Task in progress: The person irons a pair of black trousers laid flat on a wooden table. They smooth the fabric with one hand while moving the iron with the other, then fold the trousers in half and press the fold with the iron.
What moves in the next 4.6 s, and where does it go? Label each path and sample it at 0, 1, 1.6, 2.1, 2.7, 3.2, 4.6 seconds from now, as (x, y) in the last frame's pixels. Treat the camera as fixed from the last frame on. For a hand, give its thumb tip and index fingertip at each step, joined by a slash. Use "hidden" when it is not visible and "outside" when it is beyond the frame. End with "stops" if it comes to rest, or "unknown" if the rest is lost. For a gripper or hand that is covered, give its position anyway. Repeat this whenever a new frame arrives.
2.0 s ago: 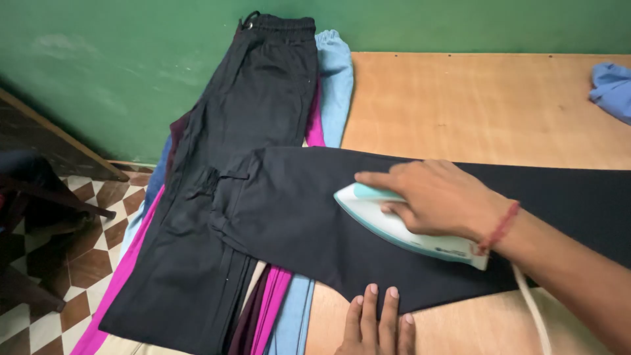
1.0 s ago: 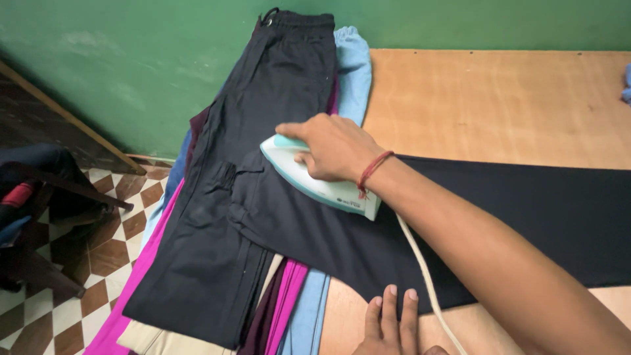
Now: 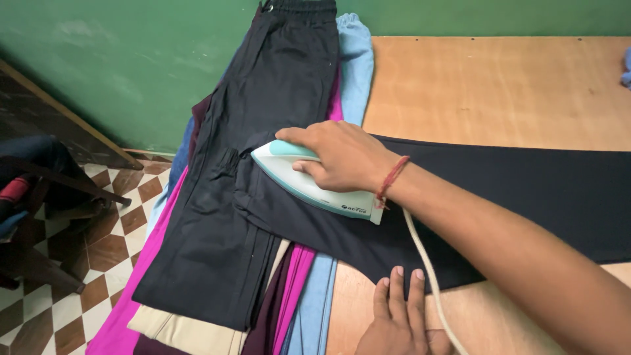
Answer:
white and teal clothes iron: (317, 180) (302, 212) (290, 201) (461, 216) (515, 205) outside outside
left hand: (437, 326)/(410, 305) (418, 340)/(402, 307) (421, 332)/(400, 298) (382, 192)/(358, 159) (348, 197)/(328, 150) stops
right hand: (296, 168)/(279, 134) (281, 204)/(243, 173) (282, 194)/(254, 141) (429, 205)/(399, 167) (498, 204)/(483, 163) outside/(618, 149) (586, 162)/(606, 154)

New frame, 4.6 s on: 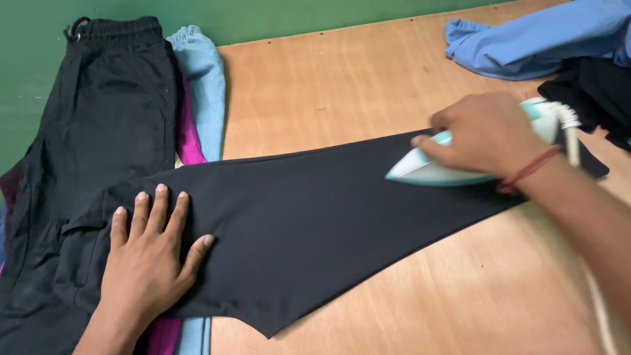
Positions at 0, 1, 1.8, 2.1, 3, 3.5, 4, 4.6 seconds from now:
white and teal clothes iron: (473, 150) (348, 167) (507, 158) (527, 153) (597, 143) (582, 150) (576, 155) (529, 179)
left hand: (207, 238)/(179, 193) (216, 235)/(161, 186) (211, 233)/(154, 187) (209, 233)/(154, 186) (210, 230)/(156, 184) (209, 230)/(157, 182) (208, 226)/(150, 184) (209, 227)/(153, 185)
right hand: (419, 145)/(438, 132) (277, 151)/(302, 152) (457, 106)/(491, 93) (506, 120)/(505, 77) (580, 101)/(577, 70) (568, 111)/(571, 79) (555, 127)/(545, 87) (504, 161)/(477, 118)

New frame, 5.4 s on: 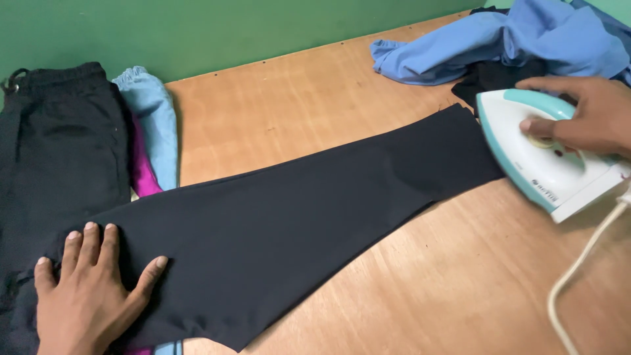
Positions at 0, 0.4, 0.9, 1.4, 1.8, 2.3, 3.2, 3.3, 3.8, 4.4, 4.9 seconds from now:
white and teal clothes iron: (547, 150) (398, 203) (388, 203) (388, 203) (388, 203) (420, 181) (434, 182) (433, 180) (484, 147) (517, 132) (457, 150)
left hand: (159, 262)/(103, 227) (161, 262)/(108, 227) (161, 268)/(108, 228) (163, 264)/(113, 227) (163, 264)/(110, 229) (162, 264)/(109, 224) (185, 275)/(134, 227) (199, 277)/(151, 225) (195, 288)/(146, 231) (198, 285)/(142, 229) (194, 292)/(133, 230)
right hand: (524, 133)/(522, 92) (375, 177)/(371, 143) (480, 132)/(504, 125) (469, 112)/(483, 110) (430, 125)/(418, 112) (411, 160)/(394, 125) (432, 157)/(418, 120) (430, 157)/(413, 121) (481, 124)/(468, 90) (511, 111)/(509, 66) (452, 125)/(447, 92)

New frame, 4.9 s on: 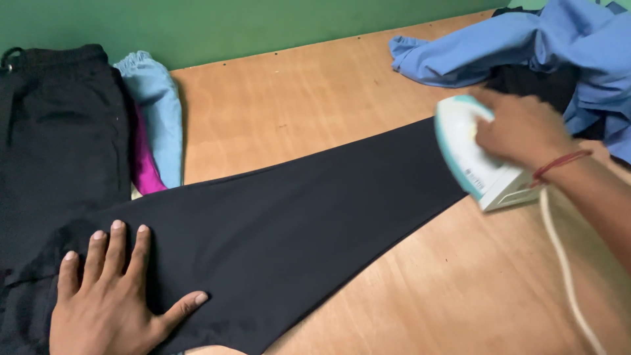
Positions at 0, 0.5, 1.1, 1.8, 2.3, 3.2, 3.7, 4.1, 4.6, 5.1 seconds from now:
white and teal clothes iron: (481, 153) (529, 134) (429, 188) (429, 188) (425, 191) (364, 227) (344, 234) (305, 228) (264, 224) (399, 244)
left hand: (198, 294)/(134, 226) (200, 292)/(135, 228) (199, 293)/(137, 226) (392, 196)/(362, 153) (494, 184)/(451, 196) (418, 216)/(382, 229) (391, 225)/(356, 238) (346, 215)/(316, 227) (301, 192)/(275, 213) (465, 181)/(449, 214)
right hand: (480, 126)/(474, 89) (521, 107)/(527, 71) (442, 113)/(451, 97) (465, 131)/(471, 102) (461, 132)/(464, 104) (458, 131)/(464, 110) stops

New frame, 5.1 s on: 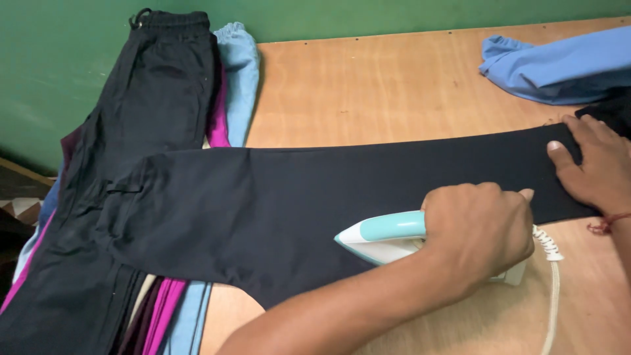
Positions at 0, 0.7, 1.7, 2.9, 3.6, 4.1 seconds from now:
white and teal clothes iron: (432, 247) (343, 259) (229, 257) (247, 225) (243, 219) (260, 236)
left hand: (530, 198)/(499, 231) (399, 194)/(362, 248) (322, 212)/(283, 247) (138, 181)/(110, 158) (149, 186)/(117, 164) (146, 188)/(113, 165)
right hand: (550, 147)/(568, 124) (549, 147)/(546, 145) (534, 152)/(533, 149) (475, 131)/(486, 109) (184, 218)/(178, 185) (189, 260)/(182, 233)

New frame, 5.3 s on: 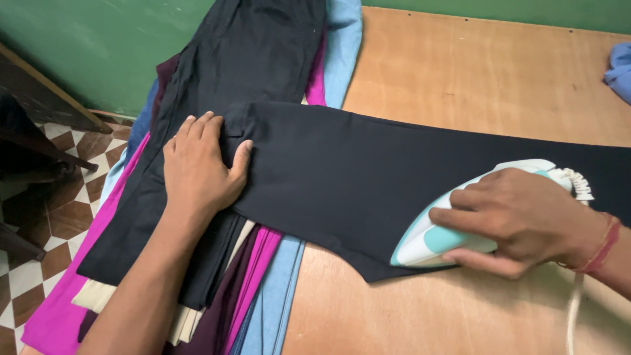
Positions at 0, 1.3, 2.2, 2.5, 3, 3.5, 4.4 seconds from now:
white and teal clothes iron: (471, 219) (428, 216) (410, 189) (353, 223) (327, 235) (371, 176) (297, 185)
left hand: (248, 146)/(217, 117) (353, 301)/(360, 263) (353, 319)/(359, 280) (362, 332)/(372, 295) (370, 334)/(381, 311) (376, 329)/(388, 308) (368, 345)/(361, 345)
right hand: (450, 253)/(433, 218) (391, 215)/(372, 176) (387, 181)/(371, 136) (340, 225)/(298, 192) (324, 233)/(268, 206) (351, 165)/(333, 122) (289, 175)/(246, 140)

